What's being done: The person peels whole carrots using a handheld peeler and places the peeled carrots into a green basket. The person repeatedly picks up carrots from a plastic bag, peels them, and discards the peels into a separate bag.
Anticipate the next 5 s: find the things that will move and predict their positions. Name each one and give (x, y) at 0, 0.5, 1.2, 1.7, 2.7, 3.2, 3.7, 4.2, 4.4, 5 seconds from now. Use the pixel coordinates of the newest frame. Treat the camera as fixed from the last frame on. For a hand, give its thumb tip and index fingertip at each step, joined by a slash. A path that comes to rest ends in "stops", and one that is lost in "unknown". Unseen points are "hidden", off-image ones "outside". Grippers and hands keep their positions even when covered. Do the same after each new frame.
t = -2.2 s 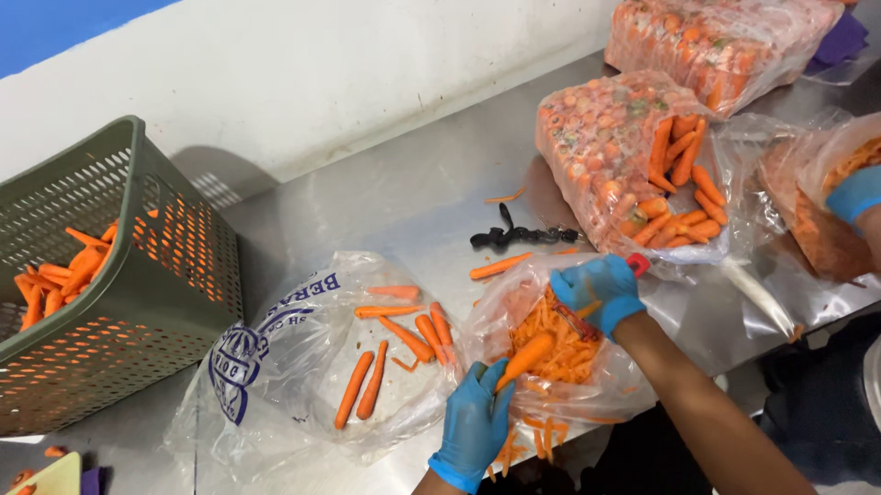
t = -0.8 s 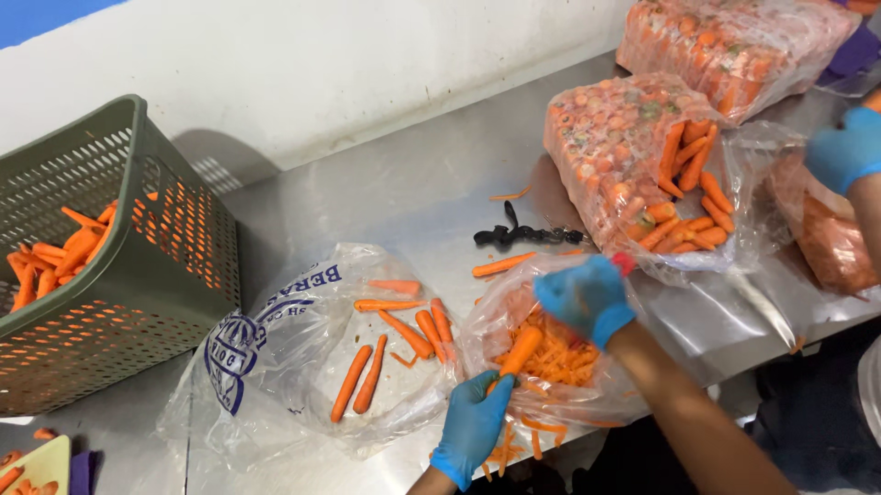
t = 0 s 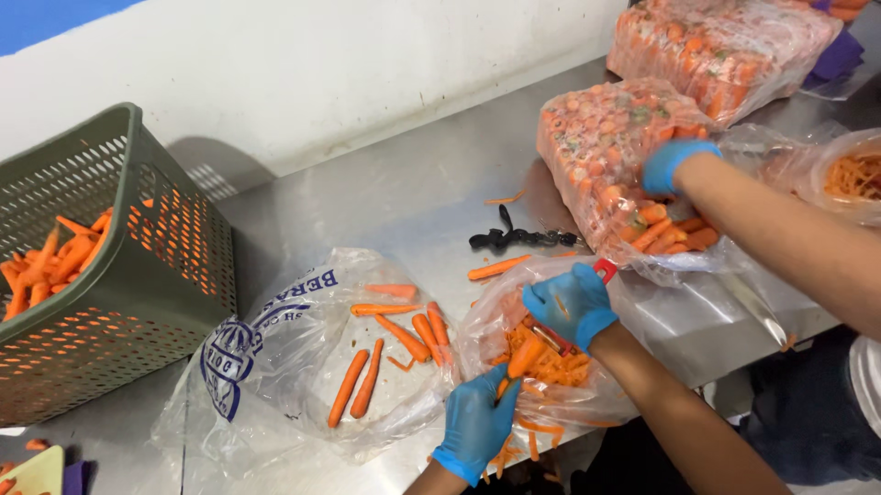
thick peeled carrot: (522, 360) (511, 371) (523, 361) (514, 354) (246, 282) hidden hidden hidden hidden hidden
slender carrot: (347, 388) (347, 388) (347, 388) (347, 388) (347, 388) (349, 350) (350, 323) (506, 365) (490, 366) (497, 354)
red handheld peeler: (575, 305) (556, 324) (603, 301) (615, 293) (603, 324) (596, 312) (570, 333) (586, 327) (566, 338) (577, 303)
left hand: (516, 382)/(509, 366) (520, 376)/(510, 361) (500, 391)/(498, 363) (490, 383)/(489, 355) (262, 328)/(282, 340) (377, 327)/(366, 334) (353, 347)/(345, 339) (493, 377)/(484, 368) (489, 371)/(485, 365) (488, 371)/(480, 360)
right hand: (527, 292)/(543, 306) (517, 316)/(520, 322) (556, 283)/(569, 294) (571, 283)/(576, 293) (588, 285)/(566, 265) (591, 298)/(576, 279) (570, 306)/(563, 324) (570, 301)/(587, 321) (521, 318)/(538, 337) (531, 307)/(541, 319)

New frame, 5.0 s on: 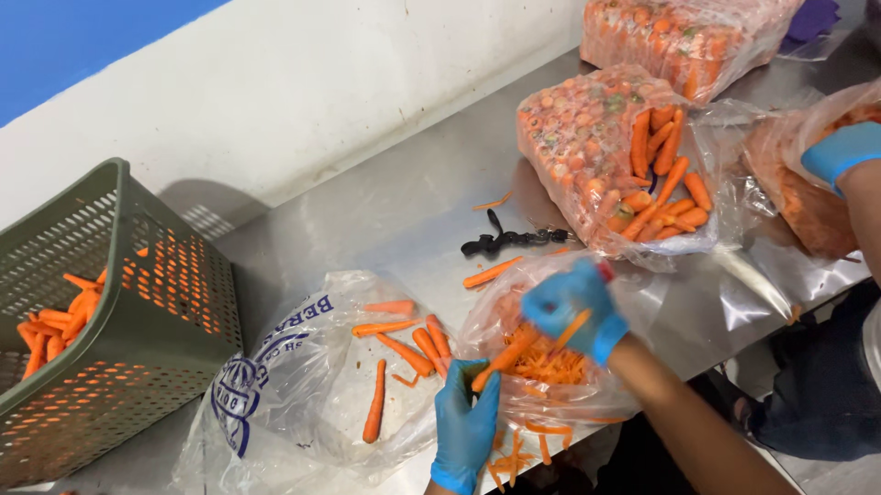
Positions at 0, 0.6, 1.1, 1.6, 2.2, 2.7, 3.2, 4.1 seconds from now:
slender carrot: (504, 359) (506, 371) (514, 366) (514, 359) (497, 369) (510, 369) (526, 364) (528, 356)
red handheld peeler: (575, 298) (552, 317) (558, 304) (560, 335) (541, 331) (552, 311) (581, 287) (579, 278)
left hand: (495, 377)/(486, 367) (505, 386)/(496, 372) (505, 389)/(501, 375) (505, 380)/(495, 372) (503, 376)/(499, 368) (511, 382)/(504, 370) (517, 393)/(509, 379) (502, 410)/(513, 384)
right hand: (530, 308)/(542, 319) (525, 323)/(543, 332) (528, 319)/(546, 326) (522, 310)/(547, 332) (508, 323)/(522, 333) (519, 318)/(534, 323) (535, 309)/(546, 314) (534, 306)/(543, 312)

